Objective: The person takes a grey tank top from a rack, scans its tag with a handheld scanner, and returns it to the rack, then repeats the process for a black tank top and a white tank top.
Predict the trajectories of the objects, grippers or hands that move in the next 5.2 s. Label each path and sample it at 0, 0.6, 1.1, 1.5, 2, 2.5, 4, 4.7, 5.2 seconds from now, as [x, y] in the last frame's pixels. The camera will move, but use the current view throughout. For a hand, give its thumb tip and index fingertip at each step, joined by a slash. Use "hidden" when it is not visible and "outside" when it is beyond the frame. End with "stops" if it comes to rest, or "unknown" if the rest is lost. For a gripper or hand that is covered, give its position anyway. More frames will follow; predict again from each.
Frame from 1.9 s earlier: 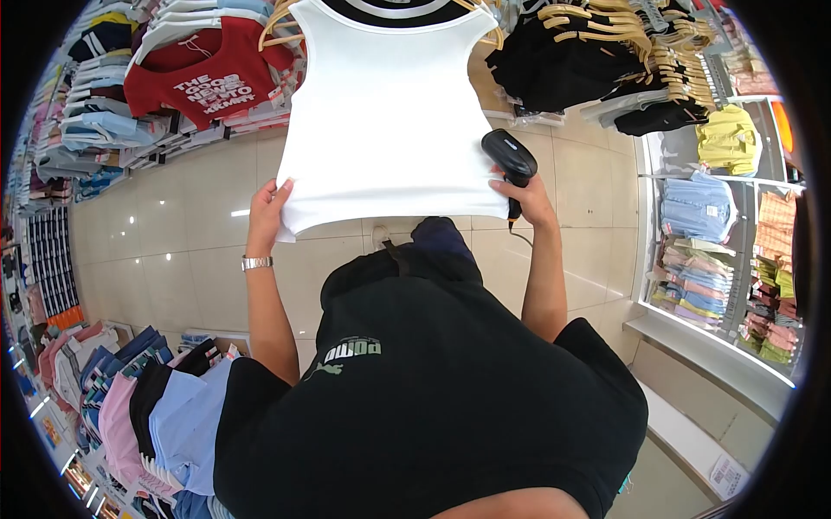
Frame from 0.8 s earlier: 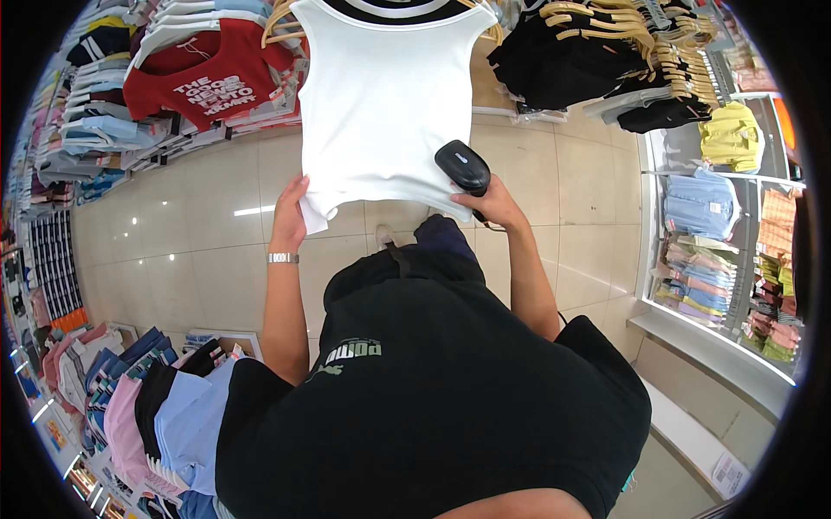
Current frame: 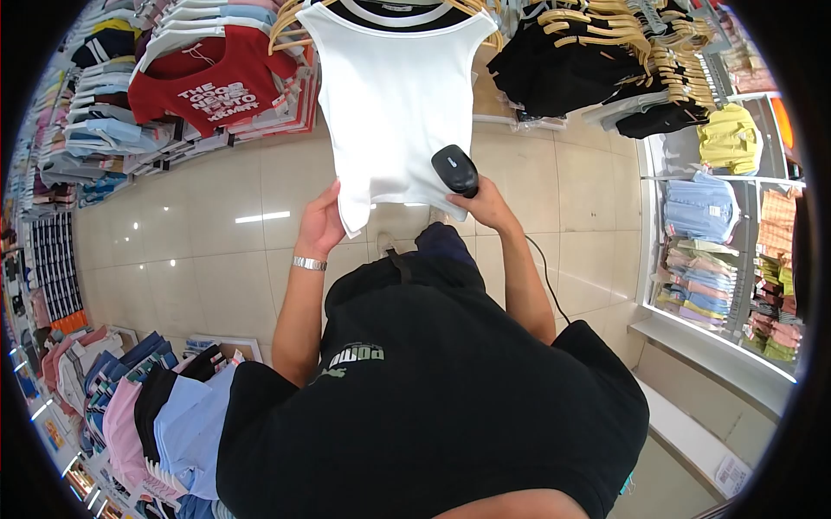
black handheld barcode scanner: [456, 171] [438, 181] [423, 209] [404, 233] [405, 230] [403, 232] [402, 235] [423, 182] [457, 94]
white tank top on wooden hanger: [396, 106] [386, 98] [381, 93] [378, 94] [378, 91] [379, 91] [378, 93] [388, 73] [397, 30]
left hand: [335, 183]/[355, 172] [365, 179]/[367, 170] [365, 177]/[360, 163] [366, 173]/[360, 162] [364, 176]/[358, 163] [366, 178]/[359, 164] [356, 172]/[362, 166] [365, 167]/[364, 160] [348, 40]/[320, 19]
right hand: [449, 198]/[456, 183] [437, 208]/[444, 195] [416, 241]/[426, 241] [399, 267]/[413, 256] [398, 267]/[413, 251] [397, 267]/[412, 255] [397, 269]/[409, 258] [414, 211]/[426, 197] [439, 118]/[448, 111]

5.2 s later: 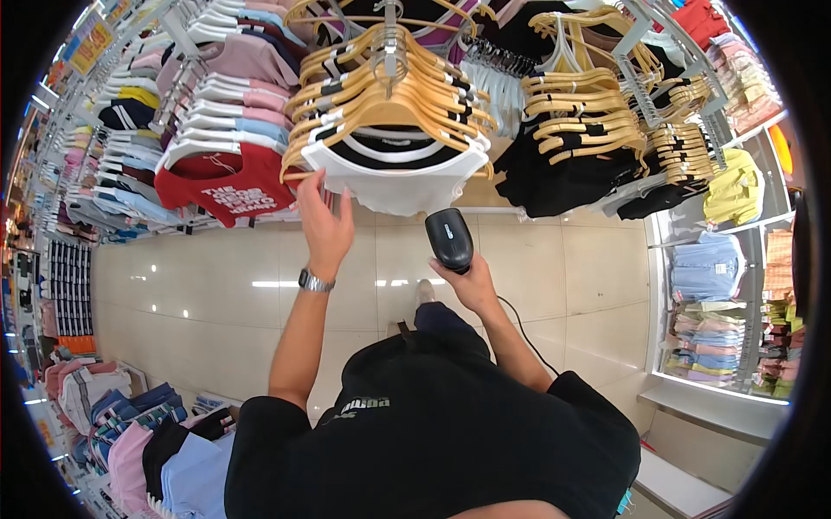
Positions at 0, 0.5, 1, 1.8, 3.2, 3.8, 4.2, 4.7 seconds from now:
black handheld barcode scanner: [449, 239] [482, 204] [519, 204] [564, 225] [596, 92] [475, 33] [467, 38] [485, 44]
white tank top on wooden hanger: [393, 182] [410, 177] [456, 194] [529, 165] [519, 135] [448, 64] [443, 66] [455, 71]
left hand: [350, 192]/[324, 170] [366, 122]/[361, 90] [451, 197]/[448, 180] [546, 195]/[543, 179] [463, 134]/[447, 101] [459, 133]/[444, 101] [463, 150]/[467, 133] [373, 46]/[373, 52]
right hand: [432, 265]/[442, 254] [465, 226]/[472, 221] [494, 219]/[498, 218] [539, 228]/[546, 221] [584, 125]/[576, 84] [478, 62]/[470, 41] [468, 67]/[459, 43] [482, 70]/[474, 46]

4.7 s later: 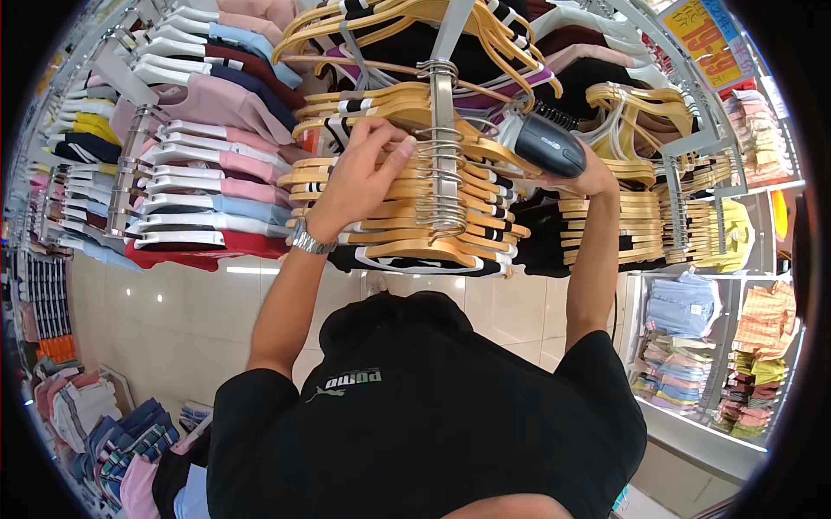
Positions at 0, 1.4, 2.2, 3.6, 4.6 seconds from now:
black handheld barcode scanner: [548, 147] [493, 138] [477, 120] [503, 142] [560, 217]
white tank top on wooden hanger: [496, 156] [427, 139] [412, 132] hidden hidden
left hand: [412, 148]/[408, 145] [416, 166]/[406, 157] [424, 174]/[426, 145] [417, 173]/[420, 148] [411, 167]/[416, 138]
right hand: [537, 185]/[532, 141] [483, 173]/[483, 148] [454, 147]/[474, 105] [489, 166]/[507, 133] [536, 217]/[552, 215]

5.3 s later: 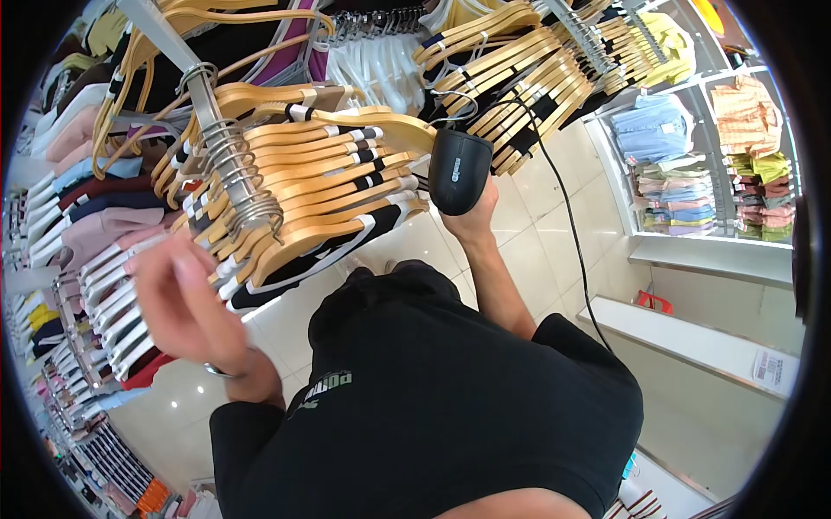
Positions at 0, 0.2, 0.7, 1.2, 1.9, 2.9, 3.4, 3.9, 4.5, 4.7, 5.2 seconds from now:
black handheld barcode scanner: [458, 171] [472, 170] [504, 200] [467, 228] [433, 213] [520, 248] [577, 264] [599, 255] [553, 262] [522, 244] [458, 205]
grey black-trimmed tank top on wooden hanger: [400, 134] [406, 141] [455, 162] [422, 162] [408, 162] [474, 207] [514, 270] [526, 272] [482, 316] [444, 321] [356, 307]
left hand: [185, 260]/[187, 237] [393, 169]/[399, 153] [387, 151]/[366, 125] [362, 150]/[359, 122] [534, 193]/[545, 182] [513, 259]/[524, 249] [462, 271]/[460, 244] [456, 272]/[452, 245] [422, 320]/[411, 316] [366, 332]/[355, 329] [275, 329]/[265, 323]
right hand: [433, 177]/[451, 149] [445, 174]/[460, 161] [479, 205]/[501, 181] [452, 227]/[464, 208] [425, 243]/[430, 204] [494, 257]/[508, 241] [557, 281]/[564, 269] [575, 273]/[581, 261] [534, 298]/[533, 272] [511, 287]/[502, 259] [452, 255]/[435, 225]

